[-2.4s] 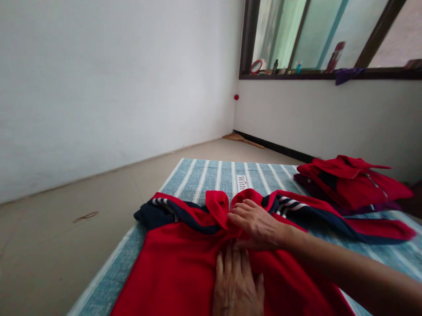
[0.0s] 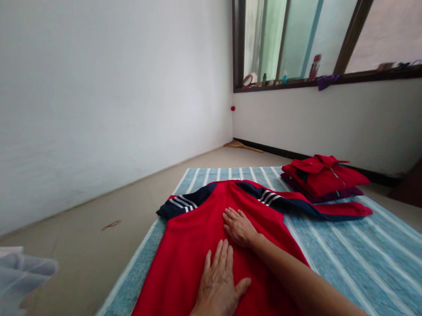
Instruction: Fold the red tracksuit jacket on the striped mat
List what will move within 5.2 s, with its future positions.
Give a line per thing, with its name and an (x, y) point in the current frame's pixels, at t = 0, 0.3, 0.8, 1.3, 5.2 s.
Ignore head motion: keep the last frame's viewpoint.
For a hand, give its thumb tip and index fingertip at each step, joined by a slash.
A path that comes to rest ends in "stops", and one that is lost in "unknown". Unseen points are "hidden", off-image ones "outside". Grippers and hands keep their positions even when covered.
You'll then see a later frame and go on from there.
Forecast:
red tracksuit jacket with navy striped sleeves: (214, 244) (215, 244) (217, 249) (215, 254) (245, 209)
left hand: (246, 276)/(231, 245) (246, 287)/(231, 252) (249, 298)/(233, 262) (250, 307)/(236, 268) (218, 157)/(217, 158)

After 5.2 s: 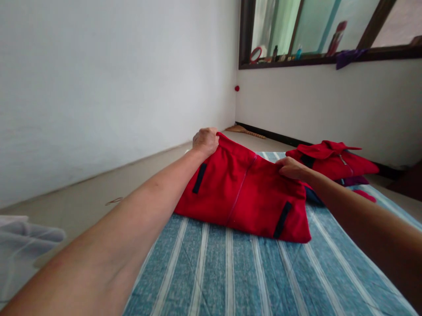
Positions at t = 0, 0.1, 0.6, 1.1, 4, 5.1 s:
red tracksuit jacket with navy striped sleeves: (243, 193) (242, 193) (242, 197) (243, 198) (227, 269) (232, 228)
left hand: (217, 137)/(216, 138) (218, 140)/(217, 141) (220, 153)/(220, 154) (220, 156)/(220, 158) outside (235, 207)/(231, 197)
right hand: (283, 175)/(274, 176) (282, 176)/(274, 177) (282, 181)/(274, 182) (283, 180)/(274, 181) outside (272, 236)/(268, 227)

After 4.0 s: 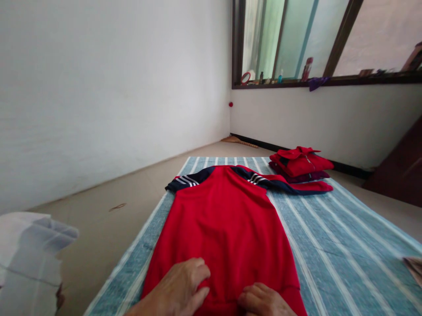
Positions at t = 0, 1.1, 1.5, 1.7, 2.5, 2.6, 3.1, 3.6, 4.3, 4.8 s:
red tracksuit jacket with navy striped sleeves: (223, 233) (227, 212) (229, 201) (227, 202) (227, 202) (227, 203) (227, 204) (227, 205) (220, 204) (220, 204)
left hand: (207, 275)/(213, 266) (229, 196)/(226, 190) (229, 176)/(227, 173) (231, 177)/(228, 173) (236, 180)/(230, 172) (236, 180)/(230, 172) (237, 181)/(234, 172) (236, 181)/(234, 174) (206, 172)/(202, 171) (205, 169)/(206, 170)
right hand: outside (255, 212)/(253, 207) (261, 176)/(263, 178) (257, 172)/(261, 177) (258, 169)/(260, 170) (253, 168)/(256, 168) (255, 166)/(253, 166) (239, 177)/(238, 176) stops

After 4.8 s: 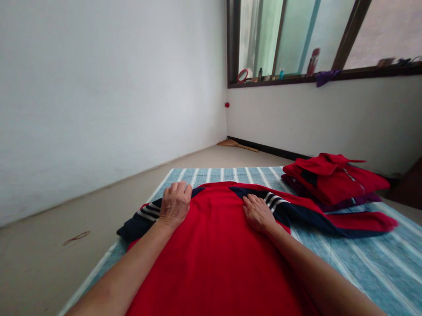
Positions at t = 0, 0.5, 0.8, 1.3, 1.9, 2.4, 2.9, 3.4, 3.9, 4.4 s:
red tracksuit jacket with navy striped sleeves: (216, 255) (216, 253) (217, 249) (222, 246) (222, 246) (220, 261) (233, 314) outside outside outside
left hand: (190, 196)/(192, 195) (199, 216)/(197, 202) (197, 219)/(199, 208) (205, 225)/(204, 211) (195, 228)/(196, 214) (185, 236)/(184, 221) unknown
right hand: (244, 206)/(243, 198) (243, 205)/(243, 199) (243, 205)/(242, 199) (241, 207)/(242, 197) (249, 228)/(252, 208) (264, 267)/(264, 234) outside outside outside outside

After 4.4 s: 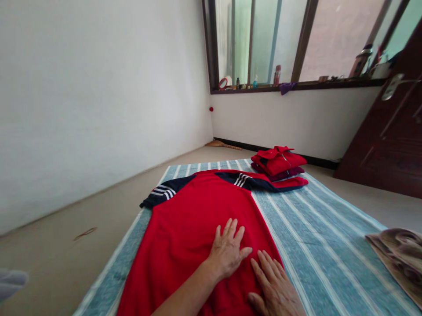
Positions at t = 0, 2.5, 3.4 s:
red tracksuit jacket with navy striped sleeves: (201, 241) (210, 226) (214, 208)
left hand: (249, 250)/(243, 229) (185, 244)/(182, 231) (238, 184)/(236, 179)
right hand: (247, 296)/(249, 263) (256, 266)/(257, 251) (295, 185)/(288, 177)

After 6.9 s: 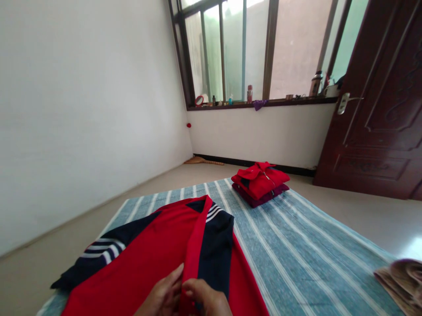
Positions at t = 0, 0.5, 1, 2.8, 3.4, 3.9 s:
red tracksuit jacket with navy striped sleeves: (178, 263) (164, 290) (169, 307) outside outside outside

